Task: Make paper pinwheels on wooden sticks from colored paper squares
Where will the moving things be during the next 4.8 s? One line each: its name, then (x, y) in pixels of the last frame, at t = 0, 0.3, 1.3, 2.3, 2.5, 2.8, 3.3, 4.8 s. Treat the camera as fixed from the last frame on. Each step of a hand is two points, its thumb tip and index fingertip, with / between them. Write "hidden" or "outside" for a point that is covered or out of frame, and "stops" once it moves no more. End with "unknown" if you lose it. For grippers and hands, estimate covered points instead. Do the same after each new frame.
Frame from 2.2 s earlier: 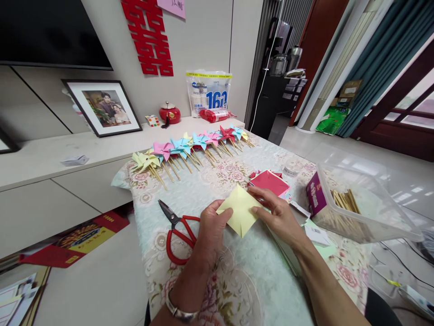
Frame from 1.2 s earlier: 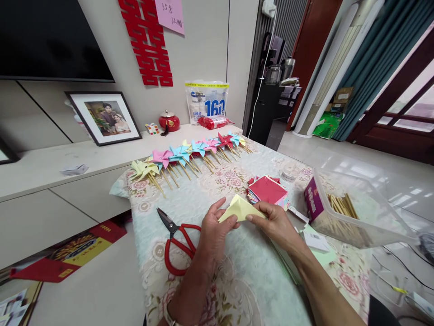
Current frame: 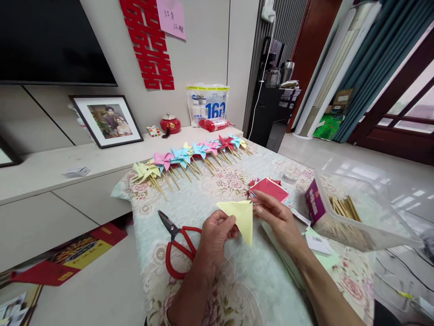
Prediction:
yellow paper square: (241, 217) (245, 228) (243, 238) (241, 241) (241, 241) (241, 240) (241, 241) (241, 232)
left hand: (240, 215)/(233, 220) (241, 225)/(236, 225) (232, 248)/(239, 235) (224, 251)/(235, 242) (231, 246)/(239, 238) (235, 243)/(240, 244) (230, 241)/(237, 241) (234, 239)/(239, 242)
right hand: (256, 207)/(252, 192) (247, 222)/(245, 201) (253, 239)/(232, 227) (250, 235)/(230, 218) (250, 233)/(231, 215) stops

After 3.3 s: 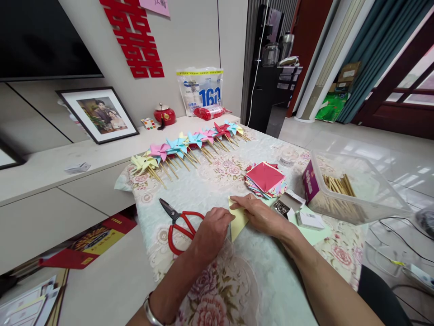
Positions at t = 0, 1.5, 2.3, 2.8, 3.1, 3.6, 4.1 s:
yellow paper square: (237, 221) (238, 213) (232, 206) stops
left hand: (227, 222)/(234, 222) (231, 220)/(236, 222) (228, 212)/(231, 207) (225, 214)/(227, 206) (223, 215)/(231, 211) (227, 218)/(232, 211) (230, 218)/(233, 213)
right hand: (246, 213)/(227, 200) (246, 212)/(228, 200) (240, 208)/(233, 193) (241, 208)/(234, 198) (241, 209)/(234, 199) (241, 208)/(233, 200) (238, 207)/(232, 206)

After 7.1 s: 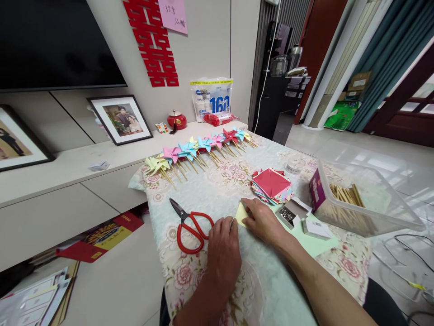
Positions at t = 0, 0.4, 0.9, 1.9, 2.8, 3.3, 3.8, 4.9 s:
yellow paper square: (241, 214) (241, 213) (242, 215) (247, 231) (240, 220) (241, 224) (243, 212) (242, 204)
left hand: (228, 235)/(237, 221) (234, 221)/(232, 210) (235, 222)/(237, 215) (235, 227)/(240, 213) (240, 213)/(238, 216) (237, 213)/(236, 219) (237, 213)/(237, 220) (242, 214)/(240, 218)
right hand: (247, 220)/(241, 208) (247, 221)/(239, 202) (249, 220)/(240, 200) (245, 223)/(237, 202) (241, 211)/(239, 196) (240, 212)/(241, 218) (246, 203)/(248, 209) (243, 207)/(250, 212)

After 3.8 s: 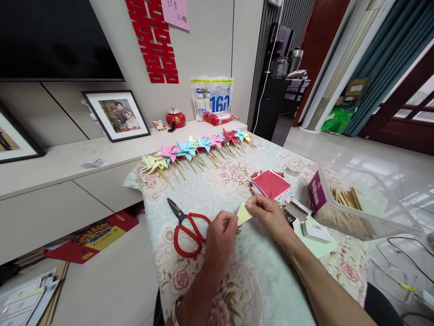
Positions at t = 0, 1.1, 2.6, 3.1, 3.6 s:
yellow paper square: (243, 214) (242, 206) (238, 210) (237, 209) (199, 298)
left hand: (236, 215)/(237, 222) (243, 216)/(240, 220) (237, 210)/(234, 213) (235, 213)/(231, 213) (188, 298)/(187, 290)
right hand: (247, 205)/(248, 211) (244, 209)/(250, 214) (243, 213)/(237, 211) (240, 221)/(238, 218) (201, 240)/(193, 235)

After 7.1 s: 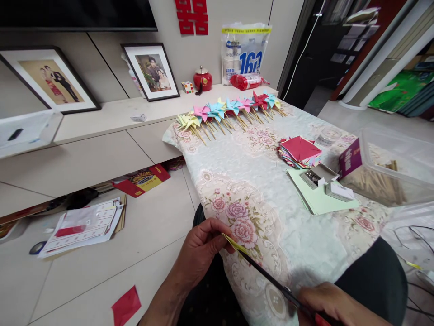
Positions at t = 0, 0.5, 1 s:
yellow paper square: (235, 244) (239, 244) (236, 234)

